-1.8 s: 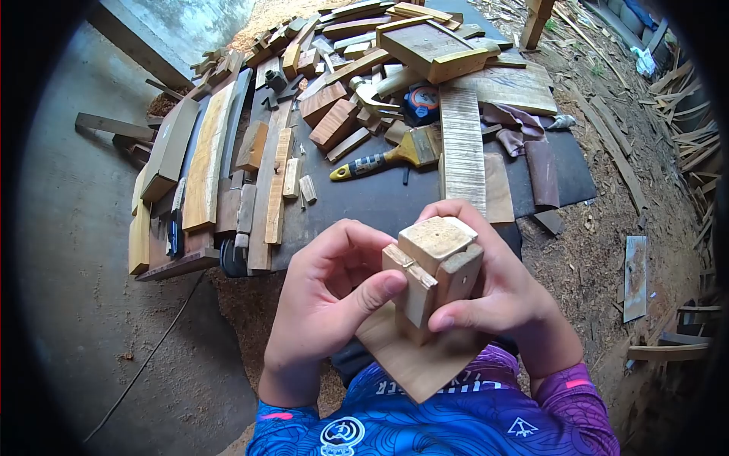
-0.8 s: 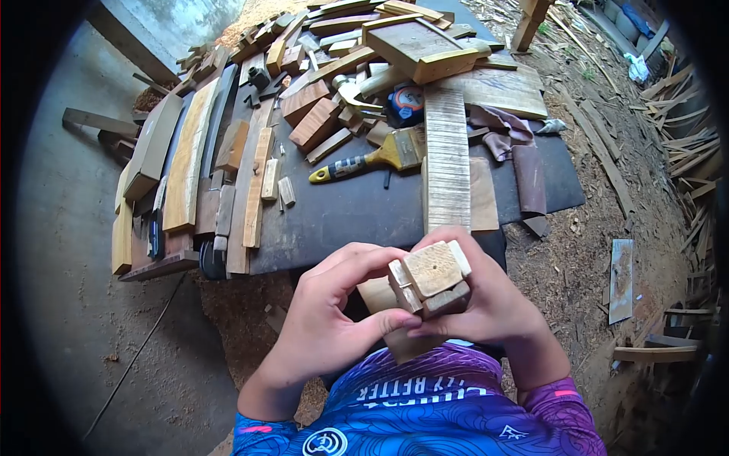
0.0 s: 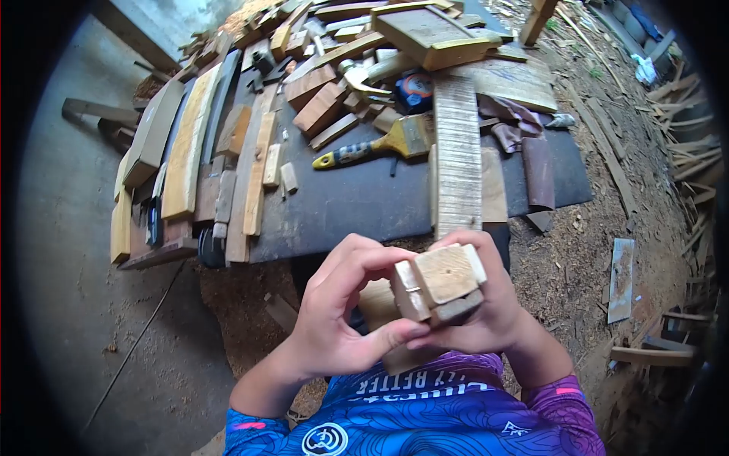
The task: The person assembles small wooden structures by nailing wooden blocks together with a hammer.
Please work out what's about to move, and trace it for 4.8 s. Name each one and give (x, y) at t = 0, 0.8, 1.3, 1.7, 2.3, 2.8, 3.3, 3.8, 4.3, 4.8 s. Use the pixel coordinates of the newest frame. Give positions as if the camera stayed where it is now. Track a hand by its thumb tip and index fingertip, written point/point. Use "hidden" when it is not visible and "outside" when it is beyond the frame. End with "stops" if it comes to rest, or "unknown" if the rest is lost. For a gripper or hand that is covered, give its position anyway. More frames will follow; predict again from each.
wooden post with square base: (431, 296) (451, 257) (451, 241) (445, 235) (360, 195) (361, 190) (383, 251) (416, 280) (415, 279) (369, 245)
saw-marked wooden plank: (458, 154) (458, 154) (458, 154) (458, 154) (458, 154) (458, 154) (458, 154) (458, 154) (458, 154) (486, 140)
left hand: (423, 333)/(410, 265) outside outside (458, 397)/(438, 383) (369, 228)/(350, 198) (366, 222)/(328, 152) (395, 279)/(355, 196) (421, 312)/(386, 219) (413, 305)/(402, 235) (365, 265)/(366, 203)
right hand: (407, 339)/(435, 247) (472, 293)/(493, 215) (473, 273)/(493, 203) (462, 269)/(489, 204) (392, 213)/(395, 147) (446, 222)/(445, 192) (399, 271)/(414, 169) (442, 258)/(422, 211) (424, 296)/(421, 213) (446, 244)/(468, 190)

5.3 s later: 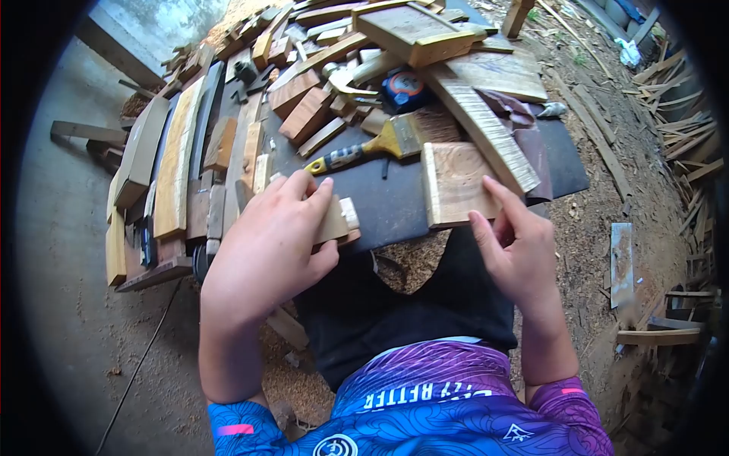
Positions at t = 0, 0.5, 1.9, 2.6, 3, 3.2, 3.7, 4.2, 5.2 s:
wooden post with square base: (330, 223) (348, 210) (391, 273) (384, 295) (396, 304) (389, 306) (338, 256) (329, 236) (340, 187)
wooden tray panel with yellow edges: (413, 32) (413, 32) (413, 32) (413, 32) (413, 32) (413, 32) (413, 32) (408, 30) (326, 85)
left hand: (325, 245)/(324, 185) (331, 225)/(290, 151) (359, 291)/(378, 172) (353, 322)/(410, 213) (359, 329)/(412, 226) (358, 327)/(408, 222) (260, 215)/(348, 181) (253, 184)/(313, 137) (360, 197)/(331, 132)
right hand: (474, 219)/(488, 180) (494, 164)/(496, 115) (412, 223)/(374, 193) (406, 303)/(384, 218) (421, 306)/(398, 244) (416, 304)/(391, 242) (361, 211)/(315, 103) (425, 68)/(421, 20) (412, 113)/(371, 45)

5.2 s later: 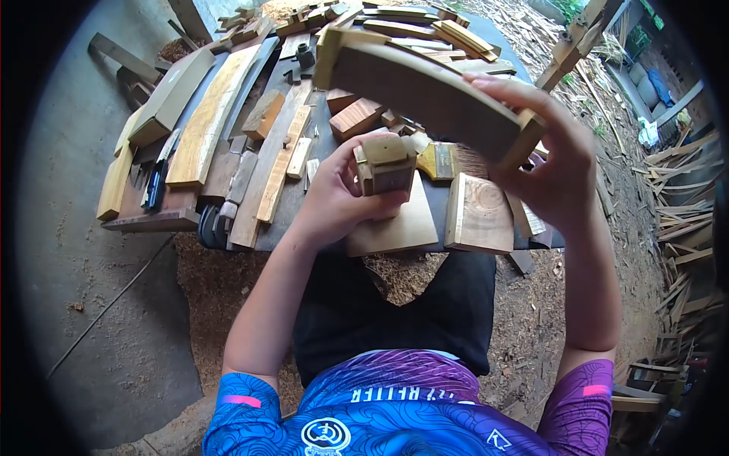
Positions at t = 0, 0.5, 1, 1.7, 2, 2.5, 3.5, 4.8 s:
wooden post with square base: (388, 188) (388, 189) (390, 186) (398, 234) (395, 237) hidden hidden (389, 233)
wooden tray panel with yellow edges: (427, 100) (393, 126) (394, 118) (387, 162) (386, 153) stops
left hand: (406, 202)/(391, 138) (409, 194)/(388, 136) (408, 197)/(386, 137) (391, 211)/(385, 164) (390, 217)/(388, 175) (368, 177)/(367, 149) (395, 228)/(389, 159) (286, 128)/(332, 126)
right hand: (480, 146)/(479, 88) (452, 162)/(436, 112) (446, 161)/(434, 103) (450, 195)/(430, 177) (433, 208)/(432, 166) (376, 215)/(372, 154) (408, 224)/(376, 172) (433, 219)/(452, 163)

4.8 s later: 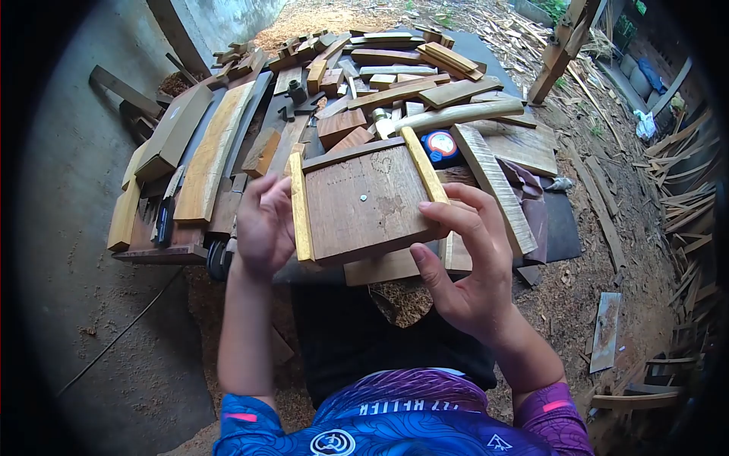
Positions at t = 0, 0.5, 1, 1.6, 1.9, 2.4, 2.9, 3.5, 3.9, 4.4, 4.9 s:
wooden tray panel with yellow edges: (364, 198) (358, 204) (356, 202) (353, 203) (356, 202) (365, 206) (354, 216) (365, 225) (353, 215) stops
left hand: (277, 176)/(320, 168) (315, 150)/(336, 167) (316, 151)/(337, 162) (314, 151)/(326, 162) (320, 148)/(333, 160) (286, 192)/(318, 179) (331, 246)/(319, 210) unknown
right hand: (414, 252)/(427, 200) (397, 147)/(383, 159) (392, 146)/(381, 164) (385, 146)/(387, 168) (392, 149)/(389, 171) (436, 263)/(440, 208) (418, 298)/(436, 229) (384, 286)/(381, 236) (378, 284)/(351, 223) (372, 286)/(351, 221) (482, 179)/(498, 143)

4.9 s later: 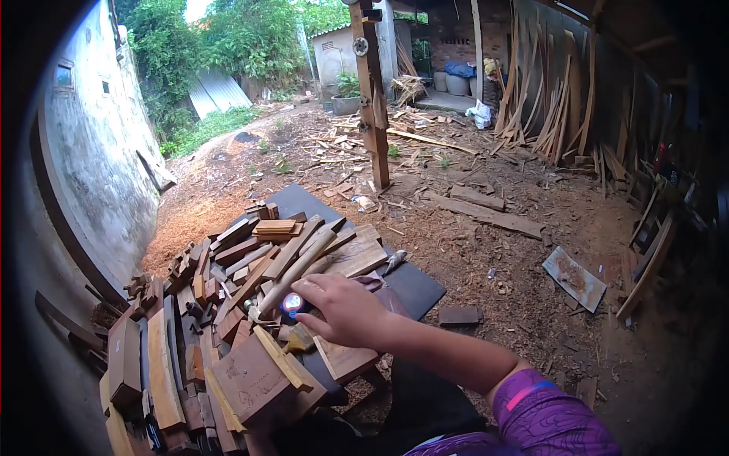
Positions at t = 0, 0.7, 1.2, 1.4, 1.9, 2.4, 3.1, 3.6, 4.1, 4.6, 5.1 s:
saw-marked wooden plank: (342, 306) (301, 339) (230, 287) (222, 274) (209, 263) (193, 315) (174, 319) (181, 309) (292, 277) (317, 303) (317, 303)
right hand: (300, 320)/(301, 289) (321, 357)/(299, 337) (234, 358)/(233, 341) (164, 321)/(160, 271) (164, 270)/(166, 257) (159, 333)/(167, 325) (155, 332)/(161, 333) (161, 318)/(167, 314) (295, 299)/(304, 269) (264, 350)/(262, 323) (267, 351)/(274, 329)

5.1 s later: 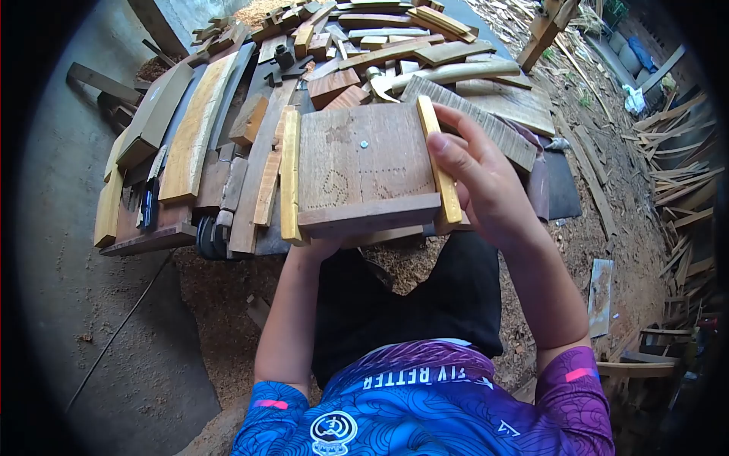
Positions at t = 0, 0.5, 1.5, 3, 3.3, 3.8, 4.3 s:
wooden post with square base: (382, 237) (376, 237) (312, 221) (173, 164) (173, 164) (175, 165) (164, 166)
wooden tray panel with yellow edges: (367, 166) (361, 164) (269, 151) (135, 146) (135, 146) (139, 145) (133, 142)
left hand: (355, 212)/(348, 181) (346, 219)/(338, 191) (281, 208)/(249, 175) (170, 242)/(141, 246) (131, 209)/(94, 186) (132, 183)/(124, 147) (130, 178)/(118, 153)
right hand: (434, 137)/(425, 115) (447, 221)/(459, 164) (451, 222)/(455, 163) (448, 217)/(442, 193) (450, 221)/(444, 198) (455, 224)/(446, 201) (457, 231)/(450, 208)

